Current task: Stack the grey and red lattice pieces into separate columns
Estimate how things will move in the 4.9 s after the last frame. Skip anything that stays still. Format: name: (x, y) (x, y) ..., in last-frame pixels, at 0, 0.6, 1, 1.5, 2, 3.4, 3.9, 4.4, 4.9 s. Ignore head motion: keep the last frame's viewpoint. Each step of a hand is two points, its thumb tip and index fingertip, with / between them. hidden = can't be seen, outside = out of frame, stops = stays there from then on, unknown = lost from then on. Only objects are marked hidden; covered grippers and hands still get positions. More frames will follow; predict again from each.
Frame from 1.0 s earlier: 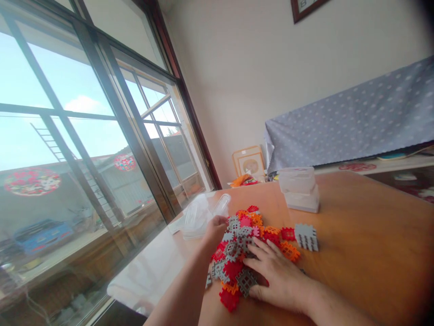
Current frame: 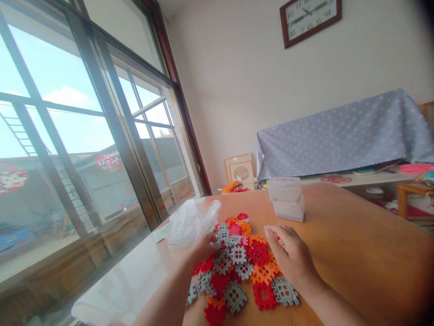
small grey lattice piece: hidden hidden hidden (273, 225) (292, 233) (288, 238) stops
left hand: (218, 252)/(217, 245) (214, 234)/(213, 242) (235, 224)/(238, 224) (268, 231)/(270, 227) (271, 243)/(268, 230) (277, 252)/(279, 245) (271, 252)/(269, 250) (237, 232)/(238, 230) (221, 223)/(217, 221)
right hand: (269, 235)/(265, 231) (278, 229)/(273, 225) (275, 226)/(270, 221) (274, 233)/(270, 217) (300, 242)/(289, 221) (297, 224)/(293, 219) (294, 224)/(292, 221) stops

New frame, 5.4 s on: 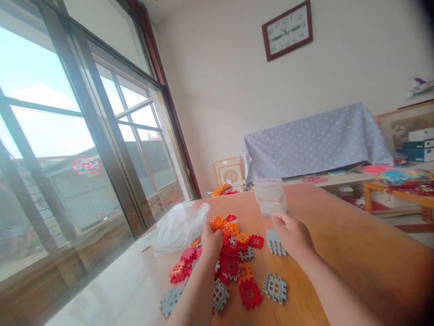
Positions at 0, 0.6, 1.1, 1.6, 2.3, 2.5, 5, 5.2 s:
small orange lattice piece: (217, 223) (200, 231) hidden hidden hidden hidden hidden hidden
left hand: (221, 231)/(218, 226) (199, 236)/(200, 236) (198, 239)/(195, 238) (197, 236)/(196, 235) (216, 223)/(213, 219) (224, 220)/(217, 216) (240, 227)/(238, 217) (241, 236)/(242, 222)
right hand: (274, 219)/(272, 219) (272, 220)/(270, 221) (272, 221)/(269, 223) (270, 222)/(269, 225) (270, 221)/(268, 222) (269, 221)/(267, 223) (265, 224)/(264, 227) (265, 223)/(264, 227)

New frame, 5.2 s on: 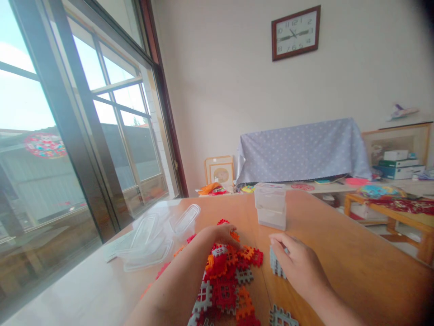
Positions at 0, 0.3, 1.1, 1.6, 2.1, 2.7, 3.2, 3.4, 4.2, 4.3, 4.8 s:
left hand: (238, 250)/(237, 231) (227, 239)/(227, 232) (222, 249)/(233, 231) (223, 249)/(226, 237) (219, 243)/(218, 232) (213, 295)/(208, 289) (205, 264)/(210, 261) (206, 257)/(211, 255) (209, 265)/(207, 261) (210, 262)/(208, 259) (205, 244)/(206, 247)

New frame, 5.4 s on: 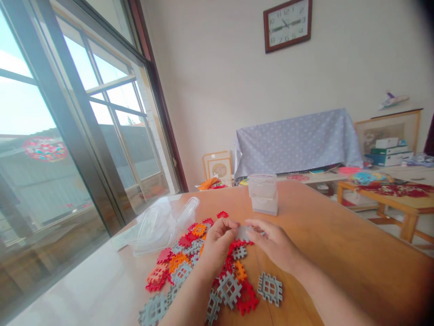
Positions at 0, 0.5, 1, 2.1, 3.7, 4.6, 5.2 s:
small grey lattice piece: (243, 233) (250, 230) (270, 224) (269, 234) stops
left hand: (237, 229)/(237, 229) (240, 235)/(237, 224) (239, 236)/(239, 232) (235, 232)/(235, 231) (186, 218)/(187, 219) (169, 224)/(169, 225) (168, 225)/(169, 226)
right hand: (250, 232)/(245, 222) (253, 240)/(248, 222) (273, 231)/(270, 216) (271, 229)/(269, 214) (252, 264)/(249, 266) (191, 279)/(192, 255) (206, 235)/(208, 221)

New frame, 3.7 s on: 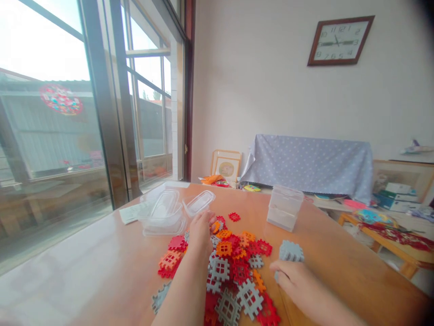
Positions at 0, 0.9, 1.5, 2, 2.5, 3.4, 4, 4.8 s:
small grey lattice piece: hidden hidden hidden hidden hidden hidden (217, 235) (222, 224)
left hand: (212, 212)/(211, 212) (190, 212)/(190, 213) (189, 212)/(189, 213) (185, 214)/(185, 214) (186, 214)/(185, 214) (187, 214)/(188, 213) (193, 213)/(194, 213) (218, 212)/(223, 214)
right hand: (279, 277)/(273, 278) (212, 276)/(211, 250) (226, 233)/(227, 219) (218, 258)/(209, 238) (231, 228)/(224, 222) (217, 243)/(217, 240) (217, 239)/(221, 240) (223, 229)/(221, 222)

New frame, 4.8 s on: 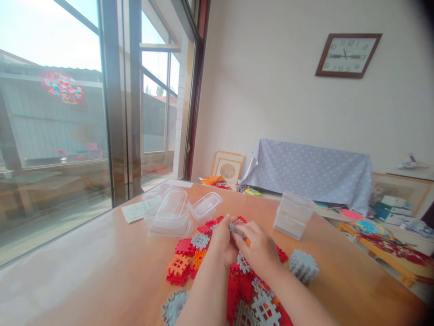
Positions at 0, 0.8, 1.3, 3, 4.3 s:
small grey lattice piece: (236, 229) (307, 245) (305, 256) (309, 259) (309, 259)
left hand: (232, 217)/(238, 219) (250, 220)/(253, 223) (248, 220)/(250, 223) (222, 218)/(228, 224) unknown
right hand: (238, 235)/(236, 227) (313, 255)/(306, 239) (315, 266)/(308, 248) (241, 230)/(239, 229) (218, 223)/(220, 223)

